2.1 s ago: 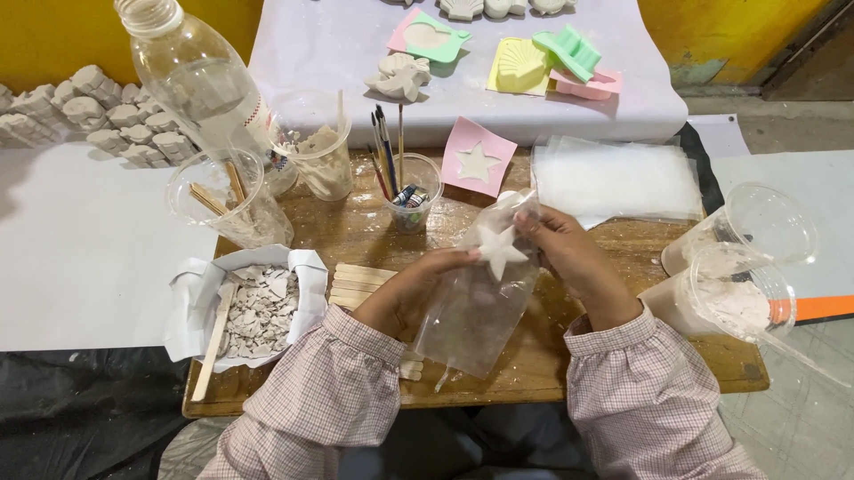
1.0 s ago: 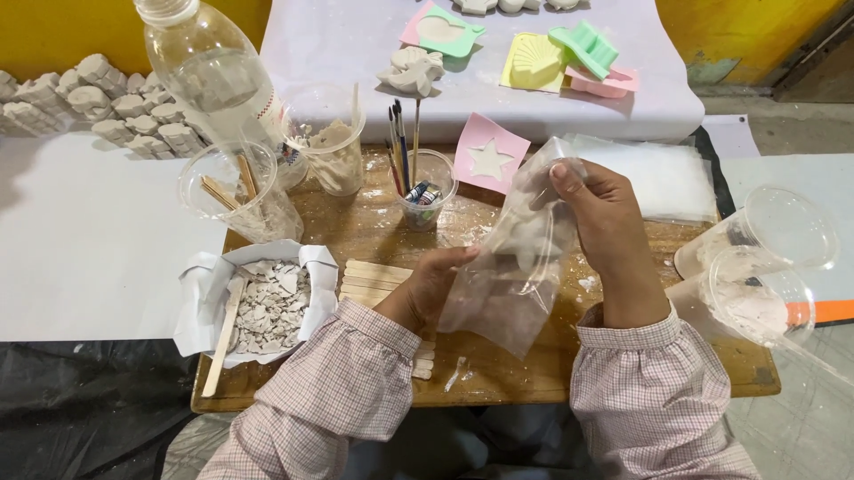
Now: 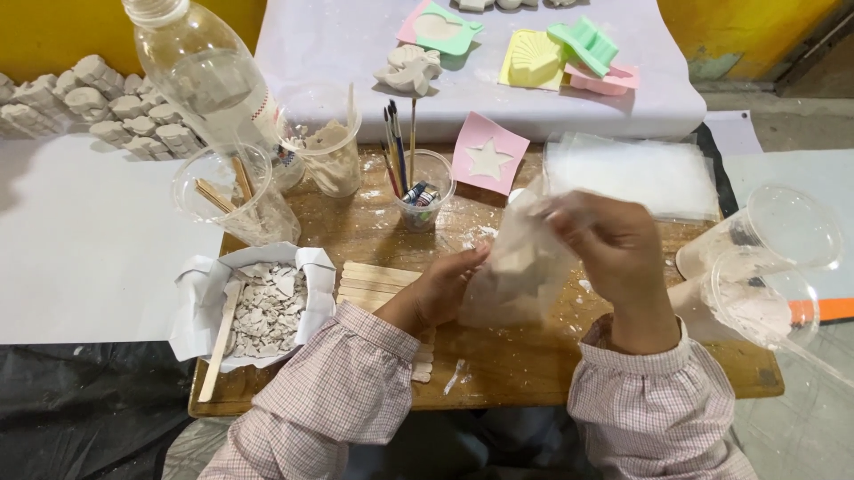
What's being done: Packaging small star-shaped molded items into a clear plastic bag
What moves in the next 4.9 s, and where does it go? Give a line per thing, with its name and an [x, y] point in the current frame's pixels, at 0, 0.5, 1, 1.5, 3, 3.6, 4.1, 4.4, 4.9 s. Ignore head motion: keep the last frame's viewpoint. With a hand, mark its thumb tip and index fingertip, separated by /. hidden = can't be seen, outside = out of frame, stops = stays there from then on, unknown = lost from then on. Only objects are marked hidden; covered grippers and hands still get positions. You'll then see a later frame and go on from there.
white plaster star: [518, 263] [528, 285] [505, 230] [503, 229] [481, 254] [533, 271] [506, 262] [505, 257] [510, 265]
clear plastic bag: [520, 256] [555, 243] [527, 187] [533, 193] [527, 214] [567, 230] [530, 231] [538, 231] [551, 248]
left hand: [486, 247]/[522, 264] [528, 315]/[541, 262] [500, 237]/[482, 216] [473, 223]/[471, 235] [452, 222]/[468, 228] [528, 314]/[526, 231] [524, 288]/[510, 233] [503, 284]/[496, 226] [517, 289]/[517, 243]
right hand: [553, 213]/[544, 234] [601, 170]/[578, 178] [499, 238]/[561, 156] [508, 207]/[561, 158] [534, 222]/[588, 143] [604, 214]/[657, 135] [586, 257]/[632, 178] [563, 288]/[588, 222] [575, 258]/[584, 242]

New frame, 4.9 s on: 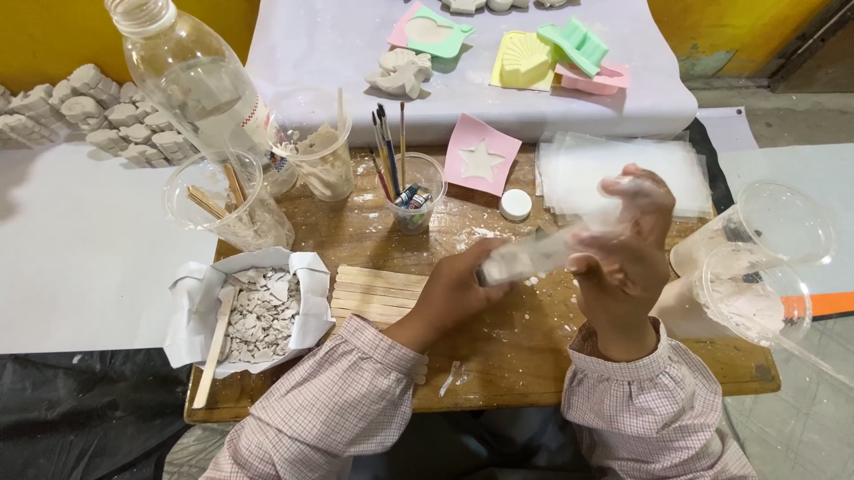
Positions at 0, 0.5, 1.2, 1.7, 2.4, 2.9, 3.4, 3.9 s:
white plaster star: [504, 265] [502, 256] [532, 258] [537, 263] [518, 275] [508, 309] [499, 341] [490, 372]
clear plastic bag: [544, 248] [522, 217] [535, 208] [543, 210] [531, 254] [534, 266] [528, 297] [516, 365]
left hand: [512, 289]/[511, 243] [516, 279]/[496, 244] [499, 257]/[483, 240] [506, 260]/[493, 255] [471, 247]/[475, 238] [511, 303]/[502, 238] [515, 333]/[518, 290] [442, 401]/[460, 377]
right hand: [565, 257]/[574, 241] [585, 197]/[576, 203] [610, 204]/[602, 207] [624, 200]/[616, 201] [604, 215]/[599, 211] [606, 238]/[599, 227] [424, 190]/[422, 178] [420, 190]/[422, 182]

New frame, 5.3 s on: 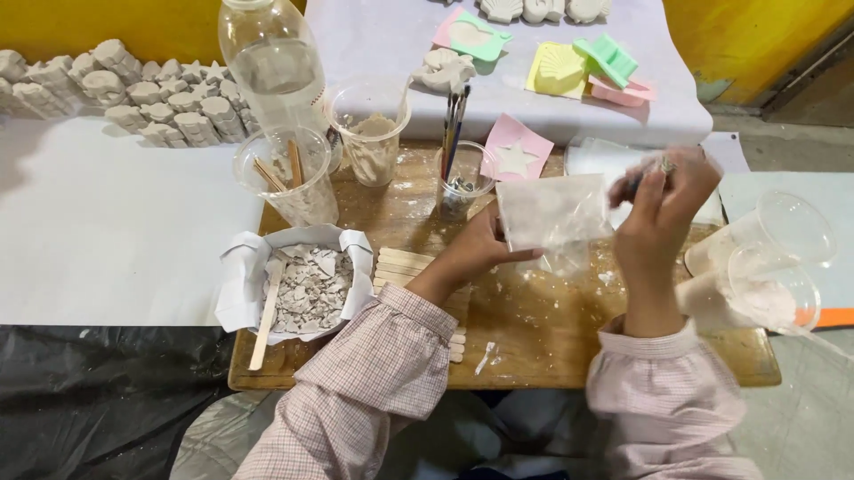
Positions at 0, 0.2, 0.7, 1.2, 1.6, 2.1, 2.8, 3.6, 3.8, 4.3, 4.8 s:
white plaster star: hidden hidden [550, 251] [567, 257] [562, 262] [536, 287] [525, 280] [512, 295] [513, 296] [521, 293] [523, 281]
clear plastic bag: [554, 220] [550, 220] [570, 232] [580, 246] [578, 247] [570, 242] [571, 245] [560, 258] [561, 259] [566, 253] [566, 244]
small blue paint tube: [632, 184] [644, 189] [673, 200] [666, 200] [663, 202] [670, 182] [692, 182] [688, 188] [665, 191] [640, 195] [646, 207]
left hand: [544, 257]/[530, 205] [539, 244]/[517, 208] [543, 275]/[534, 239] [558, 274]/[557, 225] [559, 288]/[557, 249] [535, 297]/[548, 242] [521, 295]/[543, 239] [504, 303]/[534, 235] [502, 307]/[531, 240] [520, 297]/[551, 224] [519, 298]/[546, 218]
right hand: [656, 169]/[660, 162] [626, 191]/[623, 171] [618, 221]/[613, 219] [624, 227]/[617, 228] [626, 228]/[614, 226] [691, 185]/[671, 158] [642, 180]/[636, 182] [727, 182]/[713, 178] [703, 177]/[689, 179] [669, 177]/[658, 175] [666, 181]/[657, 184]

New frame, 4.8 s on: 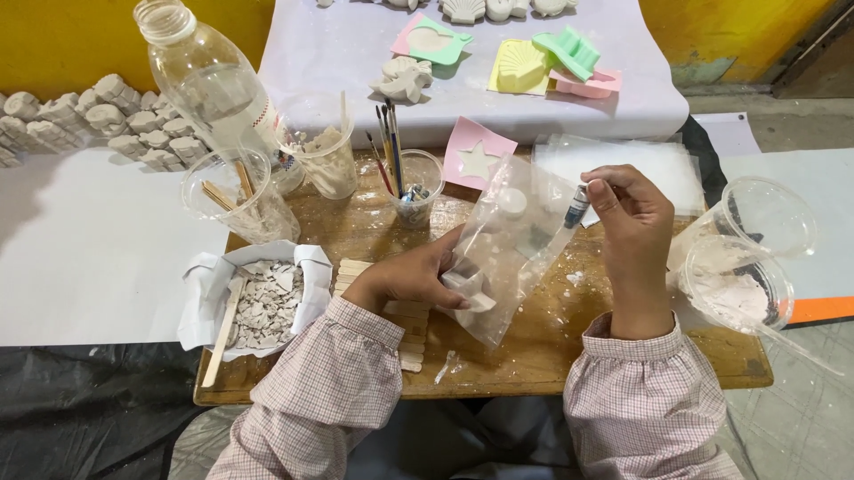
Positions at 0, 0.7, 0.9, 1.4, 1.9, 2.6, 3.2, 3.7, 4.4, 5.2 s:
white plaster star: [470, 289] [474, 278] [474, 280] [469, 254] [470, 236] [478, 251] [474, 268] [475, 265] [463, 264] [464, 272]
clear plastic bag: [511, 248] [500, 253] [500, 251] [501, 217] [492, 186] [517, 213] [488, 241] [496, 240] [464, 244] [477, 249]
small blue paint tube: [576, 207] [518, 254] [504, 266] [508, 268] [509, 246] hidden hidden hidden hidden hidden
blue-handled paintbrush: [396, 153] [396, 153] [396, 153] [396, 153] [396, 153] [396, 153] [396, 153] [396, 153] [394, 151] [648, 218]
left hand: [464, 307]/[491, 222] [460, 297]/[488, 231] [463, 302]/[494, 230] [468, 287]/[476, 206] [473, 258]/[458, 200] [491, 286]/[484, 205] [461, 238]/[447, 200] [465, 223]/[473, 226] [445, 266]/[446, 265] [447, 249]/[449, 246]
right hand: [592, 179]/[586, 182] [518, 223]/[542, 174] [519, 257]/[520, 184] [552, 198]/[560, 171] [514, 234]/[514, 186] [527, 210]/[518, 205] [494, 238]/[496, 235] [553, 233]/[511, 214] [380, 133]/[389, 107] [838, 232]/[807, 279]

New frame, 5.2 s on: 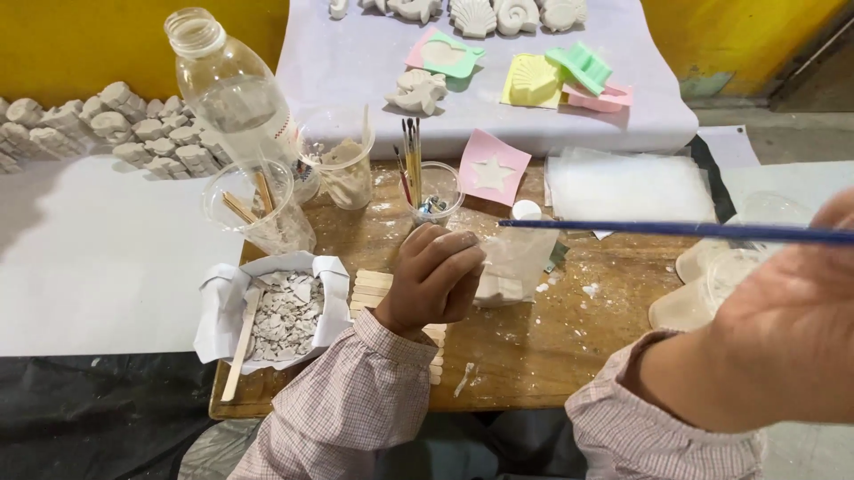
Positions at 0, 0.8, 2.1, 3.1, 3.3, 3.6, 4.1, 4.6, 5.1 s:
blue-handled paintbrush: [674, 229] [542, 243] [500, 243] [513, 249] [503, 251] [501, 249] [503, 254] [502, 263] [497, 261]
left hand: [480, 261]/[480, 257] [483, 239]/[495, 240] [494, 246]/[486, 239] [497, 309]/[509, 268] [510, 298]/[514, 261] [488, 238]/[488, 207] [473, 223]/[472, 207] [477, 232]/[481, 220] [481, 231]/[478, 225]
right hand: outside/[844, 292] [571, 228]/[571, 232] [515, 239]/[494, 218] [512, 257]/[511, 233] [508, 266]/[502, 241] [502, 260]/[502, 238] [512, 255]/[505, 225] [508, 256]/[495, 236] [515, 254]/[526, 241]

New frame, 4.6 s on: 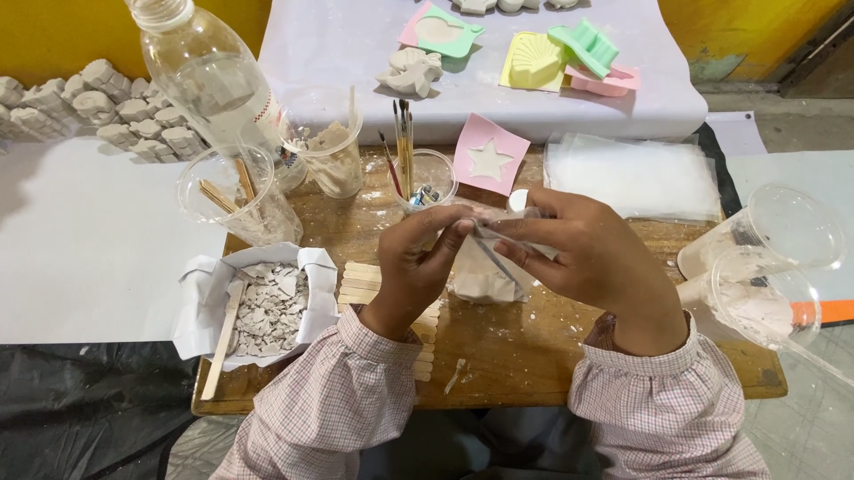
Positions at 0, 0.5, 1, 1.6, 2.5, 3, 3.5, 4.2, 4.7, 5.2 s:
white plaster star: [482, 283] [483, 282] [483, 283] [470, 259] [500, 267] [492, 275] [485, 281] [488, 280] [477, 274] [466, 272]
clear plastic bag: [488, 253] [492, 250] [496, 248] [487, 234] [504, 229] [492, 211] [504, 232] [507, 236] [491, 244] [484, 237]
blue-handled paintbrush: [495, 257] [491, 256] [493, 259] [480, 241] [493, 233] [470, 207] [488, 235] [491, 241] [483, 250] [471, 242]
left hand: [468, 226]/[472, 213] [472, 225]/[470, 218] [473, 229]/[465, 204] [463, 215]/[450, 211] [507, 260]/[491, 211] [500, 226]/[492, 213] [503, 239]/[497, 230] [498, 240]/[490, 249] [460, 228]/[456, 220] [442, 205]/[437, 202]
right hand: [501, 252]/[487, 230] [508, 249]/[520, 236] [535, 222]/[564, 227] [533, 213]/[542, 192] [556, 202]/[589, 156] [472, 250]/[468, 210] [579, 184]/[556, 169] [548, 196]/[530, 197] [540, 212]/[528, 207] [552, 207]/[542, 212]

